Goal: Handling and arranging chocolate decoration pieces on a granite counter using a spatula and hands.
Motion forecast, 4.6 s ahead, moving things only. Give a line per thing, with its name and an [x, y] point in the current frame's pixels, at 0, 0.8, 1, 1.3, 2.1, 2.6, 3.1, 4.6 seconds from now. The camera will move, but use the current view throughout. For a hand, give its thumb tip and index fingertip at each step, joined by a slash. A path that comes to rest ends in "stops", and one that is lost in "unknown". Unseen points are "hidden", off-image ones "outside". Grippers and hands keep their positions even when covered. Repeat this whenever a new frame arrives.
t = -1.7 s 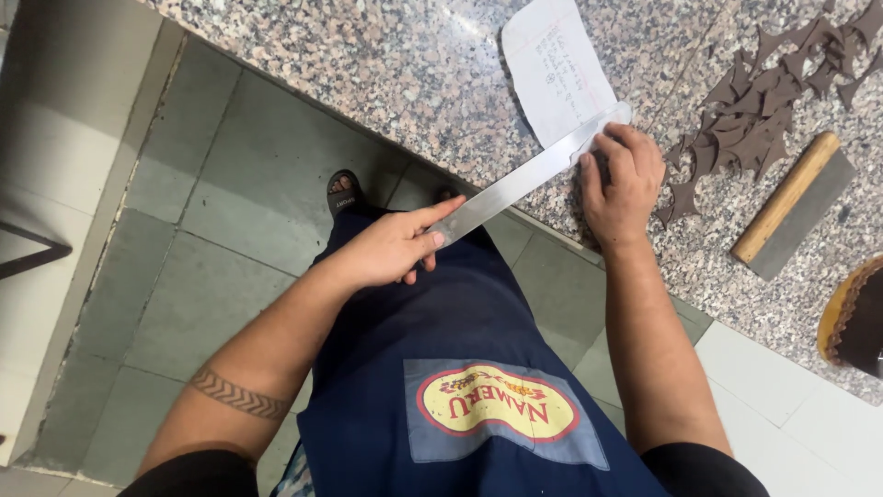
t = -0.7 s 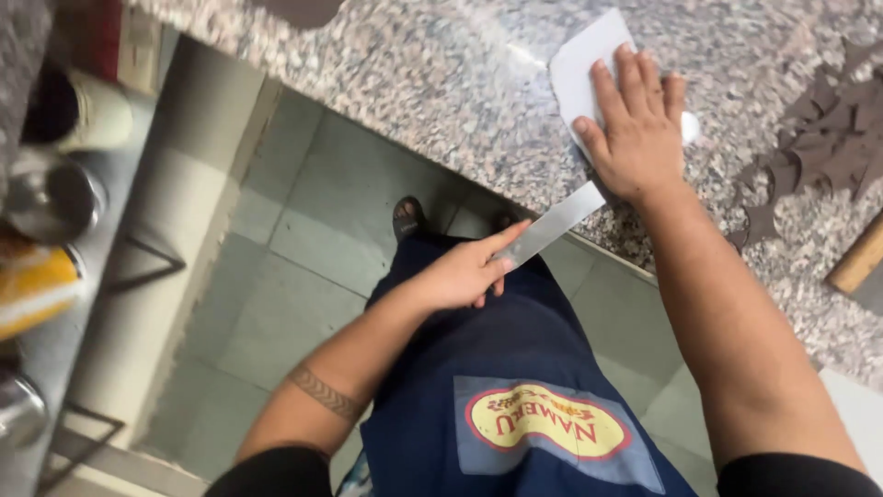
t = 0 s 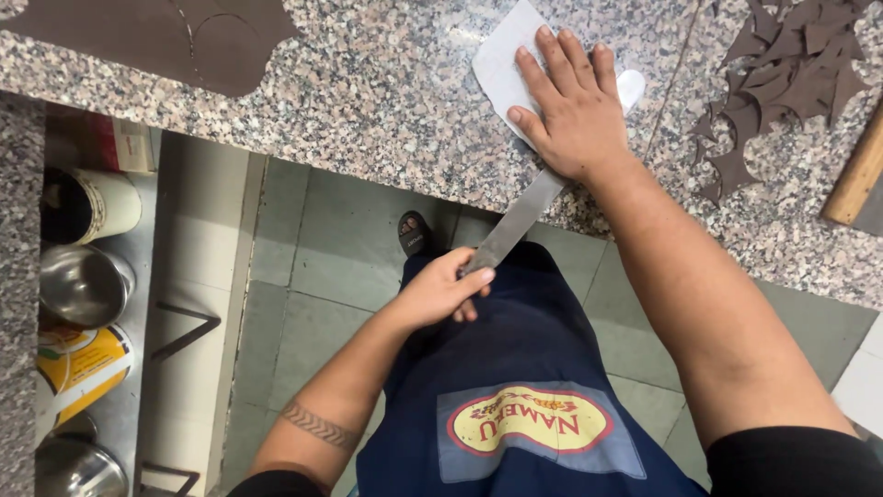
long palette knife with black handle: [533, 204] [479, 198] [481, 202] [504, 188] [590, 216] [521, 245] [506, 237] [520, 53]
white paper with handwriting: [513, 69] [509, 83] [509, 85] [505, 81] [520, 97] [561, 115] stops
small white paper strip: hidden hidden hidden hidden hidden hidden [646, 147] [755, 257]
left hand: [488, 273]/[489, 269] [441, 265]/[438, 265] [454, 272]/[444, 272] [476, 264]/[463, 260] [530, 268]/[516, 264] [449, 327]/[447, 324] [438, 306]/[442, 301] [449, 124]/[444, 79]
right hand: [514, 112]/[521, 53] [518, 97]/[523, 43] [518, 97]/[519, 41] [521, 95]/[518, 37] [521, 106]/[519, 52] [698, 82]/[699, 72] [667, 142]/[669, 135] [753, 253]/[764, 249]

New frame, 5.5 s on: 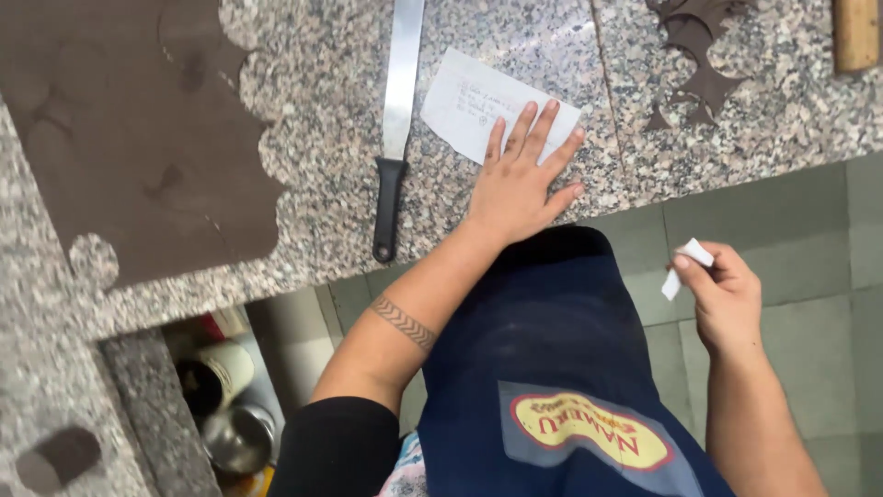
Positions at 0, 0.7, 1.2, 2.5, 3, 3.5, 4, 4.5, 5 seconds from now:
white paper with handwriting: [490, 109] [493, 102] outside stops
small white paper strip: [686, 264] [715, 321] [821, 293] outside outside outside outside outside outside
left hand: [579, 190]/[579, 129] [569, 178]/[566, 115] [559, 243]/[555, 219] outside outside outside outside outside outside
right hand: [677, 260]/[680, 251] [714, 318]/[714, 315] [854, 298]/[822, 280] outside outside outside outside outside outside

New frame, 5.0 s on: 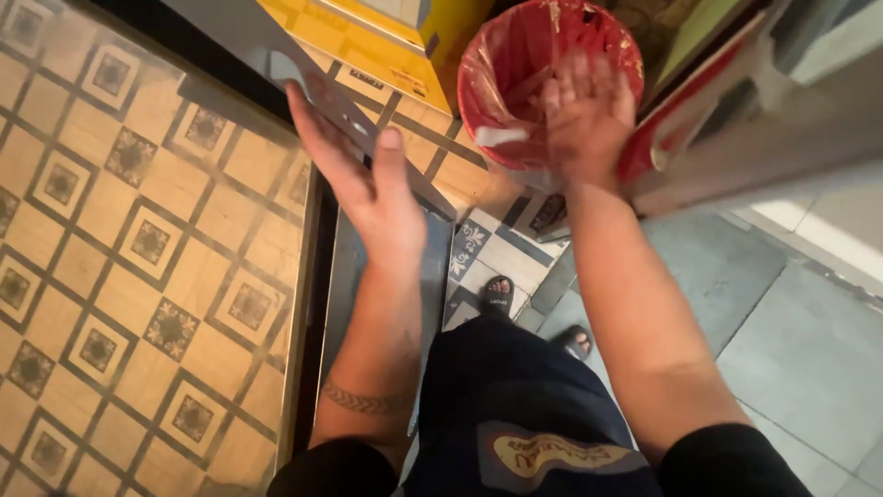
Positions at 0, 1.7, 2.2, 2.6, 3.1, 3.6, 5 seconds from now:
left hand: [396, 131]/[298, 98] [832, 365]/[795, 372] [850, 457]/[805, 443] unknown
right hand: [546, 111]/[557, 85] [456, 243]/[450, 240] outside outside outside outside outside

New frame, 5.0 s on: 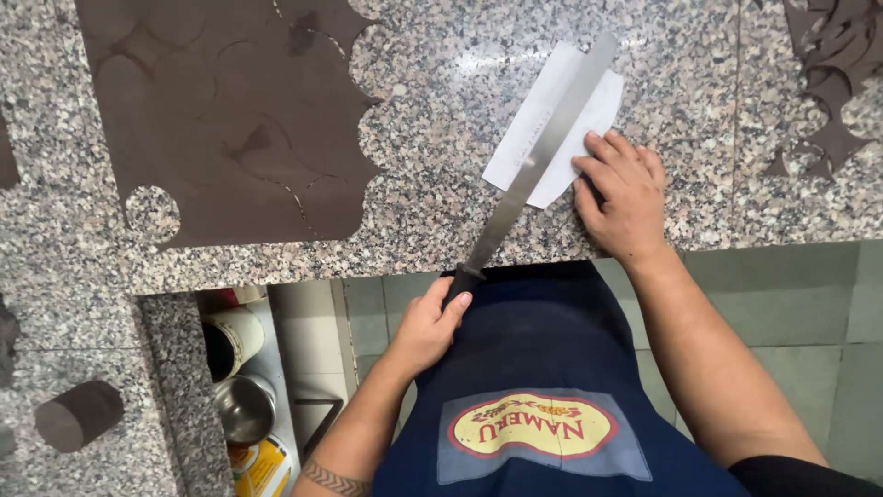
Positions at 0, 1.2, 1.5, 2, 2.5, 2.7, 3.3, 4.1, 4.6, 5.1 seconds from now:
left hand: [467, 297]/[465, 288] [466, 295]/[459, 283] [471, 295]/[459, 286] [473, 301]/[456, 300] [471, 311]/[460, 304] [470, 312]/[458, 303] [468, 311]/[456, 303] stops
right hand: [580, 181]/[579, 160] [580, 180]/[574, 157] [579, 179]/[574, 155] [580, 175]/[573, 151] [580, 177]/[569, 155] stops

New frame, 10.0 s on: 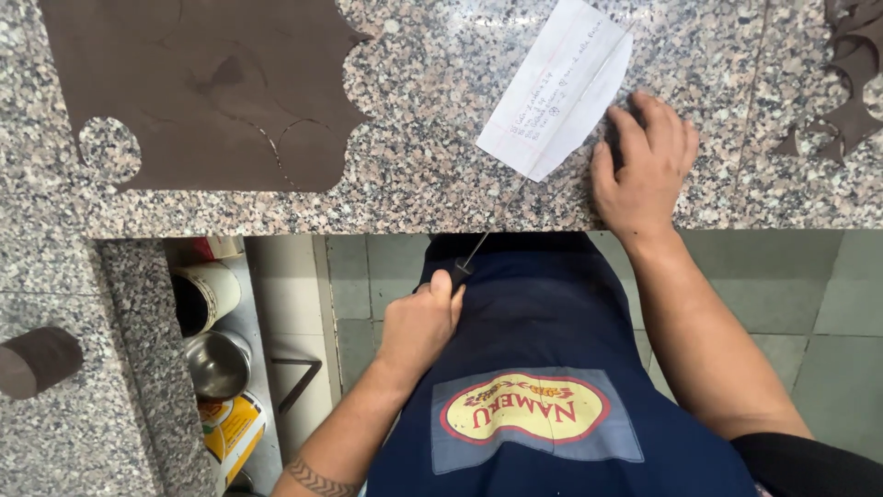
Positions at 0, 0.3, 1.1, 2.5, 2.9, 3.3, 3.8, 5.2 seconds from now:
long palette knife with black handle: [526, 175] [523, 179] [520, 181] [508, 185] [508, 184] [505, 189] stops
right hand: [594, 149]/[608, 113] [586, 152]/[598, 116] [591, 141]/[599, 113] [560, 171]/[553, 140] [551, 195]/[548, 148] [551, 201]/[550, 151] [555, 200]/[548, 151] [551, 178]/[522, 123]

